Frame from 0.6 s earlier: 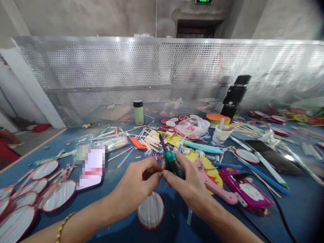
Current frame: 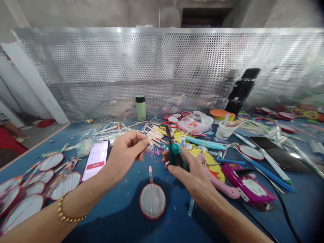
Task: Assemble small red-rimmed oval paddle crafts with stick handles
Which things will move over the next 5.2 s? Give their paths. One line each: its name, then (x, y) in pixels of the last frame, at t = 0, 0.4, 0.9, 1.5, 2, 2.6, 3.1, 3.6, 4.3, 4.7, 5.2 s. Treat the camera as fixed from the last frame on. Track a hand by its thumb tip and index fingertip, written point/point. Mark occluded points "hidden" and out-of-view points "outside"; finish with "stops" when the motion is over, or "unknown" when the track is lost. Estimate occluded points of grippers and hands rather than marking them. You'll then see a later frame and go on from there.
green-handled cutting pliers: (174, 150) (172, 153) (166, 160) (165, 162) (164, 164) (165, 167) (164, 168) (164, 168) (165, 167) stops
left hand: (148, 141)/(148, 146) (150, 141)/(149, 146) (156, 143)/(153, 152) (152, 149)/(151, 157) (150, 150)/(149, 158) (153, 151)/(154, 157) (153, 152)/(153, 158) (152, 151)/(151, 159) (152, 148)/(151, 158) (151, 147)/(152, 156) (153, 149)/(154, 154)
right hand: (170, 165)/(166, 155) (170, 170)/(163, 156) (171, 183)/(160, 155) (169, 185)/(157, 158) (170, 187)/(160, 155) (168, 183)/(164, 146) (172, 181)/(162, 147) (171, 187)/(159, 152) (169, 187)/(156, 155) (169, 195)/(154, 161) (170, 194)/(154, 162)

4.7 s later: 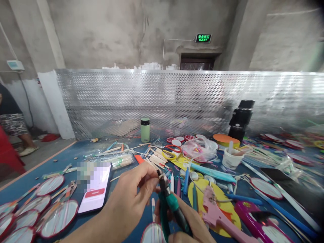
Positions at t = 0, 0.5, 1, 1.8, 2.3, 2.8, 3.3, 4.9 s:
left hand: (156, 178)/(156, 188) (157, 180)/(158, 186) (156, 184)/(156, 191) (157, 186)/(157, 192) (158, 185)/(157, 191) (156, 178)/(154, 186) (147, 183)/(151, 186) (185, 176)/(193, 201)
right hand: (174, 241)/(157, 193) (176, 240)/(157, 194) (179, 225)/(166, 179) (178, 227)/(166, 178) (179, 229)/(166, 181) (172, 217)/(163, 196) (174, 220)/(170, 221) unknown

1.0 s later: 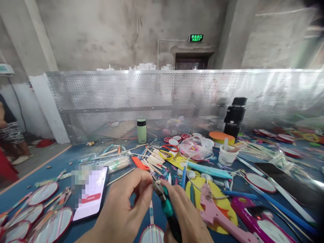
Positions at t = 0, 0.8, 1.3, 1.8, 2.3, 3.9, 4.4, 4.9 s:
green-handled cutting pliers: (166, 205) (166, 205) (166, 207) (163, 197) (164, 202) hidden hidden (171, 217)
left hand: (151, 185)/(151, 193) (152, 187)/(152, 193) (152, 186)/(152, 193) (152, 179)/(150, 187) (144, 184)/(148, 187) (180, 175)/(190, 200) (179, 175)/(190, 199) (172, 159)/(182, 180)
right hand: (176, 225)/(161, 180) (174, 227)/(161, 179) (176, 229)/(161, 182) (168, 218)/(159, 197) (171, 221)/(167, 222) unknown

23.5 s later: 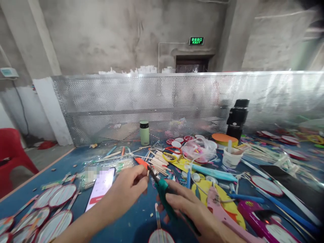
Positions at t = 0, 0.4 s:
right hand: (167, 194)/(158, 183) (165, 202)/(162, 180)

